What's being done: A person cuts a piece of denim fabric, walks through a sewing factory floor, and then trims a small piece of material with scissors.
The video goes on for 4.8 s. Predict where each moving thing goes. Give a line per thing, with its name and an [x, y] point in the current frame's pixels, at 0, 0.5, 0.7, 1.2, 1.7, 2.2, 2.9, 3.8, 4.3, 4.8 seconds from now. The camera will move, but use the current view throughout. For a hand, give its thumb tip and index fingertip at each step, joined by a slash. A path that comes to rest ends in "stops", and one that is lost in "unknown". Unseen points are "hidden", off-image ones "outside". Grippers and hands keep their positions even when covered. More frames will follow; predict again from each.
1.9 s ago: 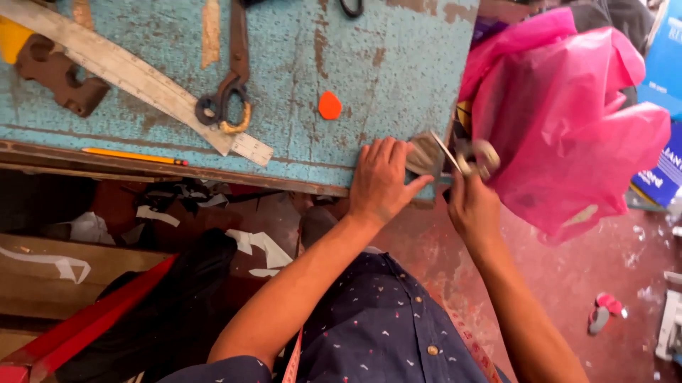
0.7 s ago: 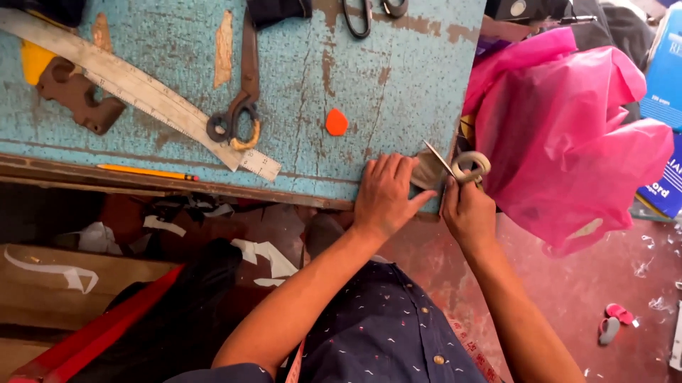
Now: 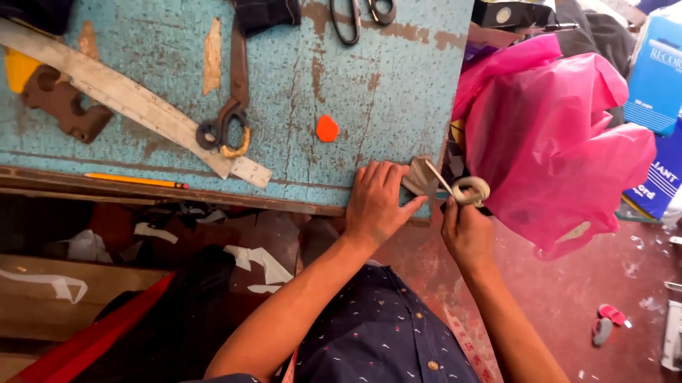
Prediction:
cream-handled scissors: [453, 190] [445, 167] [458, 196] [455, 181] [450, 178] [459, 193] [453, 185] [457, 195] [452, 177] [446, 178]
right hand: [449, 197]/[456, 214] [442, 183]/[451, 199] [452, 206]/[458, 223] [447, 192]/[456, 210] [444, 189]/[452, 202] [449, 200]/[458, 217] [444, 194]/[453, 208] [450, 201]/[458, 220] [444, 187]/[453, 205] [441, 188]/[453, 205]

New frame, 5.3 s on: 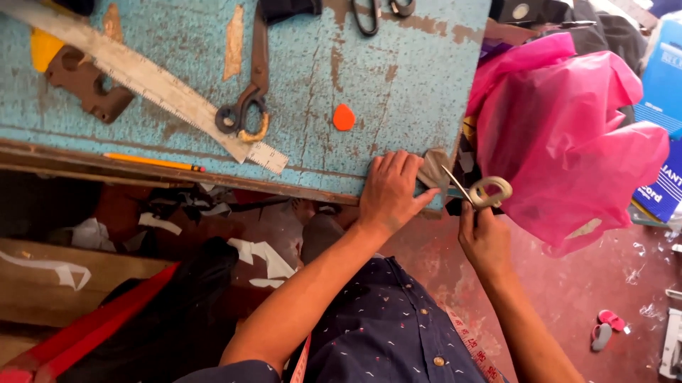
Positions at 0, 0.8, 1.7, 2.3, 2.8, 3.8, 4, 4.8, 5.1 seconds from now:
cream-handled scissors: [473, 196] [472, 198] [466, 176] [474, 197] [473, 191] [500, 203] [504, 221] [500, 227] [510, 235]
left hand: [432, 193]/[419, 170] [431, 193]/[419, 169] [431, 195]/[419, 170] [431, 194]/[420, 170] [433, 193]/[420, 170] [488, 221]/[478, 223] [491, 228]/[483, 230] [431, 198]/[408, 156] [463, 226]/[464, 196]
right hand: [463, 200]/[472, 219] [463, 202]/[473, 219] [459, 187]/[467, 202] [465, 201]/[473, 218] [461, 195]/[471, 212] [509, 212]/[520, 219] [491, 226]/[536, 193] [507, 226]/[485, 239] [518, 234]/[481, 259]

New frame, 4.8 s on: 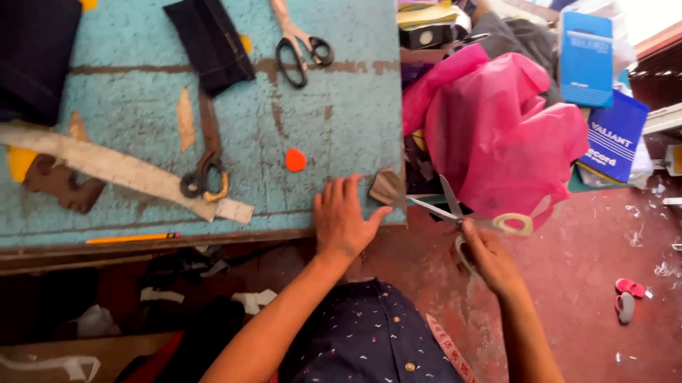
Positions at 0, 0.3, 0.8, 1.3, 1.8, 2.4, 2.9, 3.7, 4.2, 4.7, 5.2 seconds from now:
cream-handled scissors: [461, 220] [467, 226] [425, 190] [406, 185] [405, 178] [413, 199] [403, 176] [409, 179] [415, 191] [417, 199] [412, 184]
left hand: [389, 209]/[359, 176] [421, 227]/[415, 201] [391, 214]/[365, 180] [387, 207]/[370, 177] [385, 207]/[365, 185] stops
right hand: [465, 218]/[452, 234] [471, 224]/[449, 254] [428, 216]/[433, 235] [414, 208]/[421, 217] [412, 202]/[421, 211] [417, 223]/[426, 232] [410, 203]/[421, 208] [416, 206]/[428, 212] [420, 214]/[425, 207] [420, 223]/[431, 228] [415, 206]/[424, 206]

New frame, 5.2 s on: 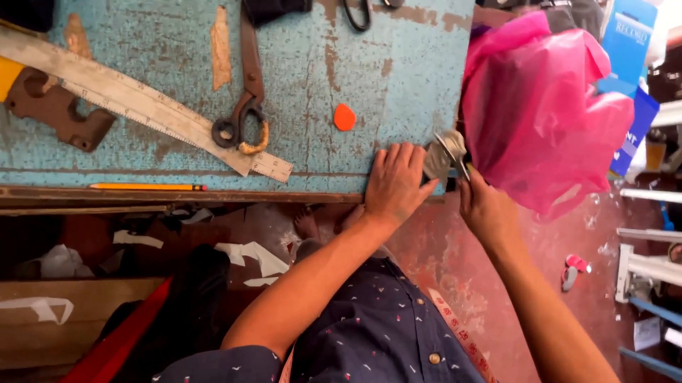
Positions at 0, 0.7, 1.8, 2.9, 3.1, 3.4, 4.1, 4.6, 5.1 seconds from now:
cream-handled scissors: [456, 159] [458, 173] [458, 180] [460, 174] [445, 150] [453, 167] [461, 180] [451, 155] [450, 155]
right hand: [457, 183]/[465, 183] [461, 197]/[468, 197] [458, 199]/[469, 208] [461, 197]/[471, 206] [451, 178]/[462, 184] [457, 190]/[467, 196] [460, 201]/[469, 207] [454, 185]/[465, 187] [456, 182]/[467, 186]

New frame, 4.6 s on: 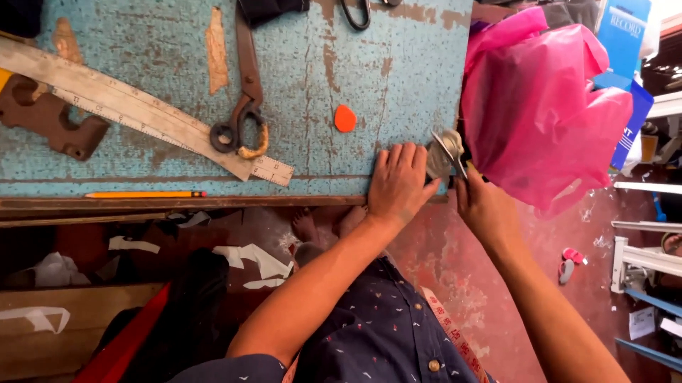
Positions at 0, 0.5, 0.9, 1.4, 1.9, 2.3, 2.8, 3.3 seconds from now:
cream-handled scissors: [454, 155] [453, 155] [456, 157] [464, 179] [462, 174] [460, 168] [454, 148] [463, 169]
right hand: [458, 185]/[468, 187] [459, 183]/[470, 187] [462, 188]/[467, 180] [463, 199]/[471, 203] [460, 196]/[468, 196] [459, 192]/[470, 197] [459, 181]/[464, 172] [463, 194]/[470, 193]

